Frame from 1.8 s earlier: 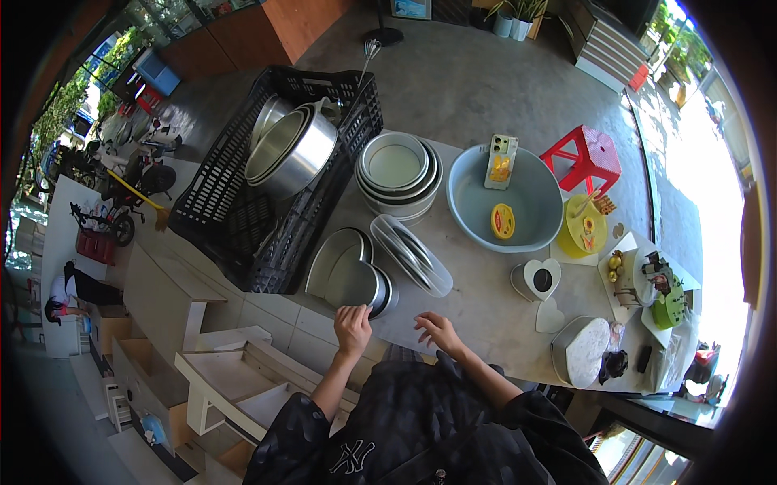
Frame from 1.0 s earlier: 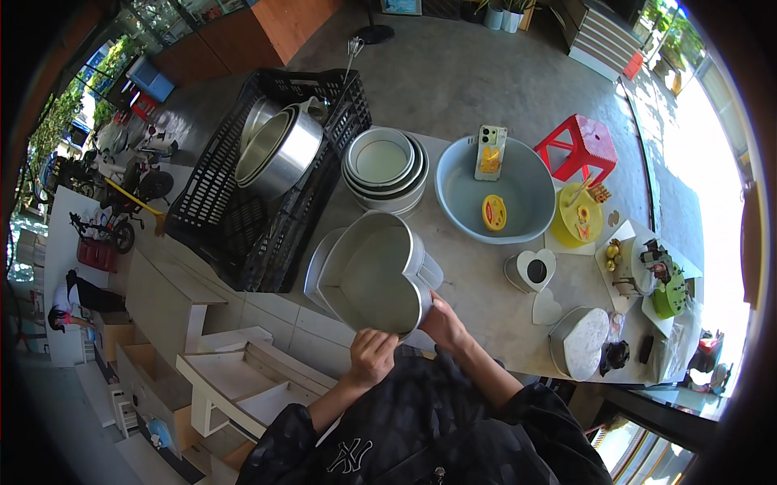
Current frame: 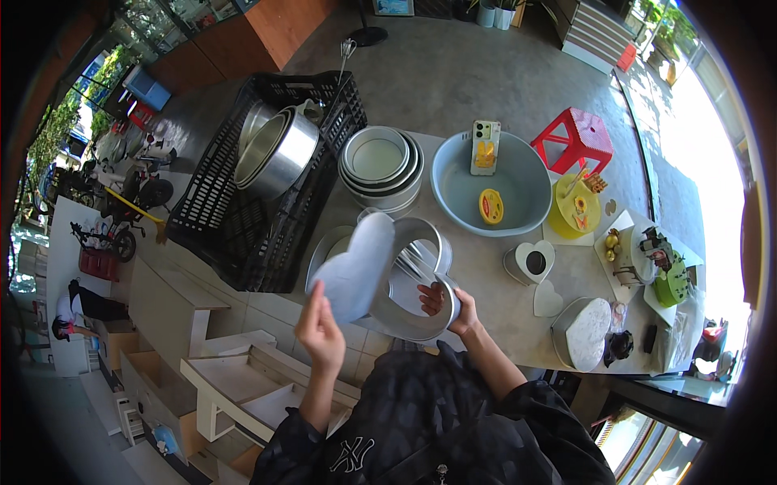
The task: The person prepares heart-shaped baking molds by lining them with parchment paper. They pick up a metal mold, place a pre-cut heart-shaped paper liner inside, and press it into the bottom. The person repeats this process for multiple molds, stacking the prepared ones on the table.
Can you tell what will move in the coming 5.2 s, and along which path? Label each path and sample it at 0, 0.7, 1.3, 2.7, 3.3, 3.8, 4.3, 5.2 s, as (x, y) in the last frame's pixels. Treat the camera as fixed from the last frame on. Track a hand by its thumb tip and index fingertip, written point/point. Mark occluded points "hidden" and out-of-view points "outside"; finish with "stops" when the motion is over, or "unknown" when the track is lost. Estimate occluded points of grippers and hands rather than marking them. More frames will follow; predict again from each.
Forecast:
large open-bottom heart mold: (410, 281) (419, 270) (417, 275) (369, 293) (389, 290) (410, 268) (417, 254) (201, 356)
large flat heart-shaped base: (354, 269) (253, 327) (267, 332) (330, 337) (381, 347) (400, 317) (433, 308) (495, 276)
left hand: (324, 304)/(312, 284) (204, 338)/(193, 322) (224, 336)/(218, 319) (273, 303)/(273, 304) (352, 296)/(350, 301) (355, 274)/(360, 279) (356, 280)/(347, 253) (176, 371)/(159, 363)
right hand: (457, 289)/(428, 282) (472, 273)/(448, 272) (468, 280)/(456, 266) (420, 319)/(404, 284) (438, 319)/(431, 279) (453, 331)/(461, 318) (490, 305)/(480, 303) (531, 269)/(512, 260)

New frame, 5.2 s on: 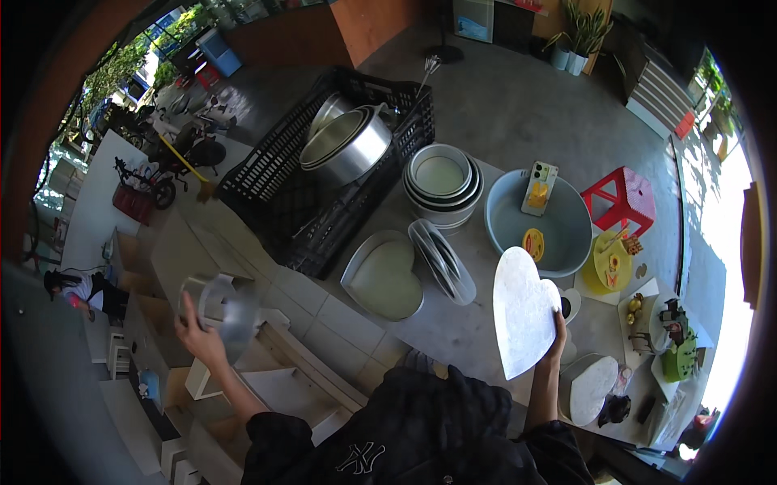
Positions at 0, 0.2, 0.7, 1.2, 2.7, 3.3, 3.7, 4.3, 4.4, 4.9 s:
large open-bottom heart mold: (221, 315) (213, 329) (288, 335) (367, 313) (482, 294) (510, 288) stops
large flat heart-shaped base: (523, 310) (507, 302) (525, 300) (571, 328) (560, 365) (506, 325) (504, 321) (507, 316) (511, 313) (543, 295)
small flat heart-shaped base: (565, 348) (565, 348) (565, 348) (565, 348) (565, 348) (565, 348) (556, 342) (566, 344) (567, 346) (536, 311)
left hand: (191, 322)/(177, 310) (188, 346)/(181, 336) (258, 317)/(253, 297) (310, 273)/(309, 262) (445, 270)/(434, 240) (481, 302)/(480, 306) (476, 301)/(476, 304) (479, 302)/(478, 303) (482, 300)/(482, 301) (504, 294)/(503, 296)
right hand: (557, 312)/(542, 299) (552, 306)/(539, 293) (555, 306)/(547, 304) (600, 338)/(592, 348) (592, 386)/(589, 372) (554, 343)/(553, 343) (541, 348)/(573, 355) (577, 352)/(570, 358) (581, 353)/(573, 358) (549, 318)/(554, 315)

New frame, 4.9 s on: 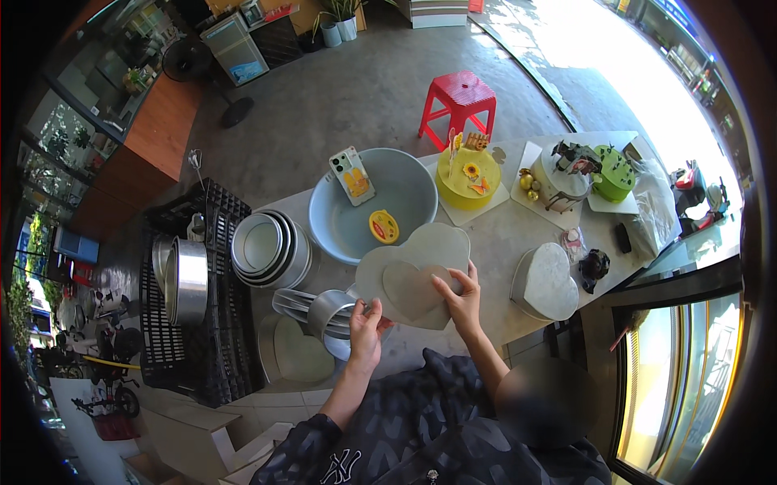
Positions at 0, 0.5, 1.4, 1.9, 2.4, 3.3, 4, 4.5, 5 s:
large flat heart-shaped base: (413, 269) (426, 275) (452, 267) (430, 293) (425, 292) (407, 299) (374, 219) (383, 229) (386, 226)
small flat heart-shaped base: (415, 289) (423, 293) (463, 267) (421, 308) (417, 302) (413, 306) (371, 221) (378, 230) (382, 226)
left hand: (376, 300)/(378, 300) (382, 297)/(384, 296) (345, 316)/(344, 310) (426, 325)/(410, 288) (422, 311)/(396, 289) (403, 309)/(394, 286) (369, 222)/(352, 222) (377, 233)/(359, 235) (380, 230)/(359, 230)
right hand: (435, 281)/(441, 273) (461, 264)/(468, 250) (494, 241)/(481, 240) (449, 259)/(436, 266) (448, 260)/(433, 264) (431, 283)/(429, 264) (451, 262)/(449, 257) (460, 265)/(466, 260) (464, 263)/(467, 260)

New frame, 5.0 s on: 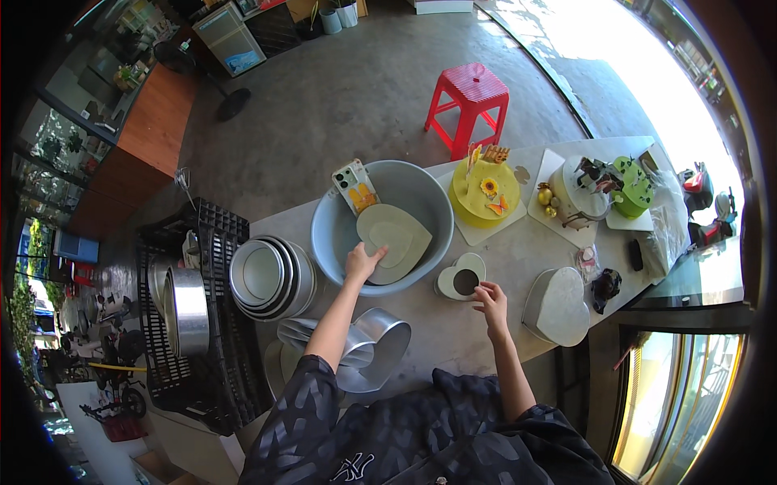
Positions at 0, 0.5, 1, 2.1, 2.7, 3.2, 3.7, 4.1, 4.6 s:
large open-bottom heart mold: (370, 349) (370, 349) (370, 349) (464, 335) (565, 325) (567, 314) (581, 312) stops
left hand: (389, 249)/(365, 245) (379, 248)/(359, 244) (353, 338)/(333, 304) (418, 338)/(394, 311) (495, 362)/(492, 341) (535, 348)/(533, 312) (554, 326)/(540, 294) (539, 310)/(528, 289) (545, 311)/(535, 295)
right hand: (478, 288)/(480, 283) (478, 289)/(482, 283) (450, 301)/(481, 262) (428, 388)/(441, 372) (584, 349)/(577, 332) (572, 349)/(561, 332) (565, 333)/(561, 337) (563, 336)/(565, 344) (579, 331)/(578, 328)

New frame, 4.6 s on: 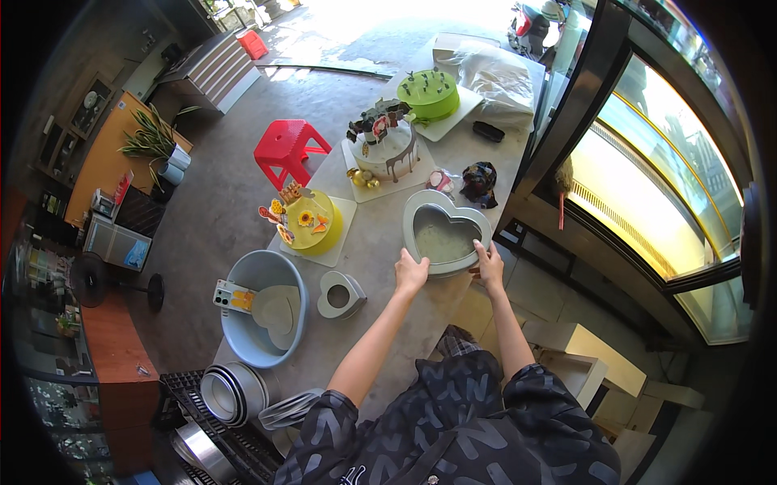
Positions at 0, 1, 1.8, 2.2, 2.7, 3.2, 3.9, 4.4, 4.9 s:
large open-bottom heart mold: (446, 233) (440, 235) (353, 368) (352, 368) (322, 376) stops
small heart mold with round hole: (340, 295) (340, 295) (340, 295) (344, 289) (357, 312) (353, 342) (361, 351) (349, 355) (335, 348)
large heart-shaped metal pan: (443, 238) (443, 238) (443, 238) (443, 238) (443, 238) (443, 238) (435, 245) (421, 247) (420, 272)
left hand: (425, 258)/(410, 254) (425, 257)/(412, 254) (357, 398)/(353, 394) (361, 392)/(357, 395) (357, 367)/(334, 357) (327, 357)/(340, 350) (336, 364)/(348, 360) (323, 367)/(335, 363) (319, 352)/(331, 354)
right hand: (476, 242)/(483, 238) (480, 236)/(479, 237) (366, 310)/(354, 279) (359, 308)/(359, 292) (372, 334)/(382, 320) (400, 282)/(417, 237) (409, 255)/(433, 208) (427, 240)/(454, 203) (480, 267)/(478, 223)

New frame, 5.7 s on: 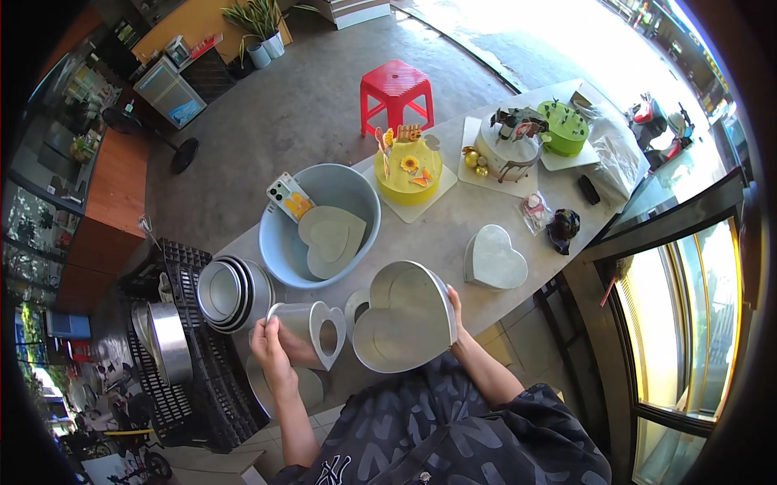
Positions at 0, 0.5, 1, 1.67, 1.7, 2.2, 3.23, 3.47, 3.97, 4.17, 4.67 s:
small heart mold with round hole: (307, 335) (320, 337) (329, 334) (358, 307) (363, 304) (404, 294) (385, 302) (387, 313) (393, 314) stops
large heart-shaped metal pan: (404, 318) (391, 312) stops
medium heart-shaped metal pan: (495, 258) (495, 258) (498, 257) (477, 246) (470, 251) (430, 286) (390, 305) stops
left hand: (271, 319)/(280, 326) (293, 319)/(301, 326) (304, 315)/(311, 321) (332, 319)/(325, 285) (336, 313)/(330, 278) (408, 294)/(407, 267) (417, 317)/(406, 292) (423, 315)/(423, 300) (438, 328)/(427, 301) (434, 334)/(417, 311) (427, 338)/(420, 336)
right hand: (448, 286)/(424, 287) (426, 284)/(424, 268) (472, 262)/(509, 231) (523, 254)/(502, 233) (524, 257)/(496, 239) (473, 279)/(438, 264) (425, 296)/(422, 293) (436, 296)/(444, 283) (435, 305)/(435, 302) (436, 307)/(434, 306) (453, 305)/(442, 308)

